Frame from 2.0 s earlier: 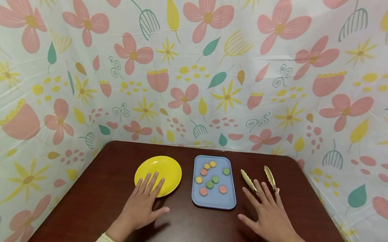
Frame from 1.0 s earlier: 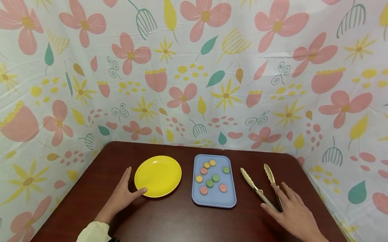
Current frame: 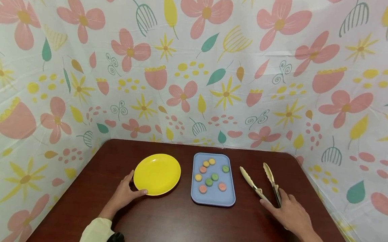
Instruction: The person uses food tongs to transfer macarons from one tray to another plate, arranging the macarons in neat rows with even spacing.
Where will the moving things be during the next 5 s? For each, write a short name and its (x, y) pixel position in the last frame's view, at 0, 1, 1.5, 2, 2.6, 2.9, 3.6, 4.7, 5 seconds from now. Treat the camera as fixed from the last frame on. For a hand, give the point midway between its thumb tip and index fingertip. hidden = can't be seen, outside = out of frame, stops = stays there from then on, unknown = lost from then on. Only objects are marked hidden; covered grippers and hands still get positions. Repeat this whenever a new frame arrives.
cream-tipped food tongs: (267, 191) (267, 191) (270, 188) (277, 188) (273, 184) (267, 185) (254, 192) (246, 193) (244, 190)
right hand: (278, 194) (277, 198) (283, 195) (287, 196) (285, 191) (280, 191) (267, 197) (261, 198) (258, 195)

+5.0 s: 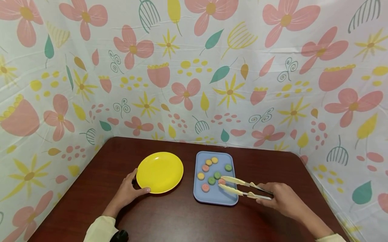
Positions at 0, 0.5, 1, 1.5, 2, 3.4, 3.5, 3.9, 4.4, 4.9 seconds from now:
cream-tipped food tongs: (248, 190) (232, 176) (208, 167) (189, 164) (175, 164) (175, 161) (177, 160) (194, 158) (213, 169) (222, 183)
pink macaron: (222, 182) (206, 168) (186, 161) (168, 159) (156, 160) (152, 164) stops
right hand: (262, 194) (244, 182) (223, 171) (203, 169) (189, 167) (188, 163) (191, 163) (209, 162) (228, 173) (238, 186)

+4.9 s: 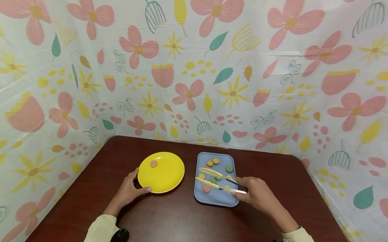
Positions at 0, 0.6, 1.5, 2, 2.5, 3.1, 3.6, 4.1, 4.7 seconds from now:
cream-tipped food tongs: (224, 184) (231, 197) (231, 198) (231, 190) (220, 176) (200, 163) (188, 162) (180, 164) (179, 165)
pink macaron: (206, 189) (206, 189) (206, 187) (205, 178) (194, 166) (179, 156) (168, 156) (163, 159) (162, 161)
right hand: (239, 187) (244, 201) (243, 203) (244, 195) (234, 180) (215, 167) (201, 165) (194, 168) (192, 170)

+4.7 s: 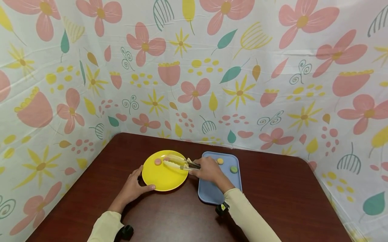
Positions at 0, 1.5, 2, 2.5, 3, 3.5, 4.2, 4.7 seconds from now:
cream-tipped food tongs: (183, 164) (223, 169) (241, 184) (240, 191) (240, 194) (240, 194) (240, 192) (234, 183)
green macaron: (217, 182) (217, 182) (217, 182) (217, 182) (217, 181) (216, 181) (216, 179) (209, 170)
right hand: (196, 169) (237, 175) (255, 189) (254, 196) (253, 199) (253, 200) (252, 198) (246, 188)

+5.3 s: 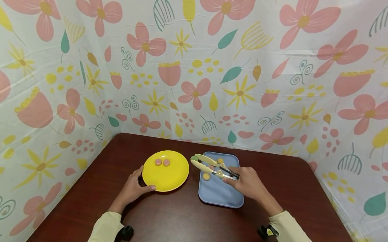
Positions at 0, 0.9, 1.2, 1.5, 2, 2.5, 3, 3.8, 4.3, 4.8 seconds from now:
cream-tipped food tongs: (216, 169) (196, 165) (194, 166) (193, 166) (196, 166) (217, 167) (239, 176) (247, 188) (247, 188) (243, 180)
green macaron: (194, 159) (178, 158) (176, 159) (176, 160) (175, 163) stops
green macaron: (223, 176) (223, 176) (223, 176) (223, 176) (223, 176) (223, 176) (223, 176) (223, 176) (224, 176) (219, 167)
right hand: (230, 174) (210, 169) (207, 170) (207, 172) (210, 171) (231, 172) (251, 181) (259, 193) (260, 194) (256, 187)

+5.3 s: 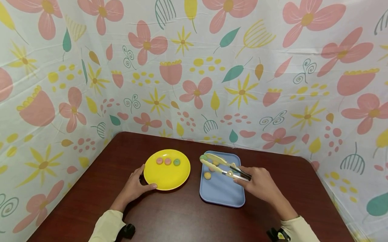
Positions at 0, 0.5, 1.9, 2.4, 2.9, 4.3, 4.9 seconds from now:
cream-tipped food tongs: (228, 169) (205, 166) (175, 171) (179, 170) (201, 166) (231, 182) (232, 184)
green macaron: (203, 158) (181, 157) (158, 166) stops
right hand: (241, 174) (217, 171) (190, 175) (194, 174) (214, 170) (245, 185) (245, 187)

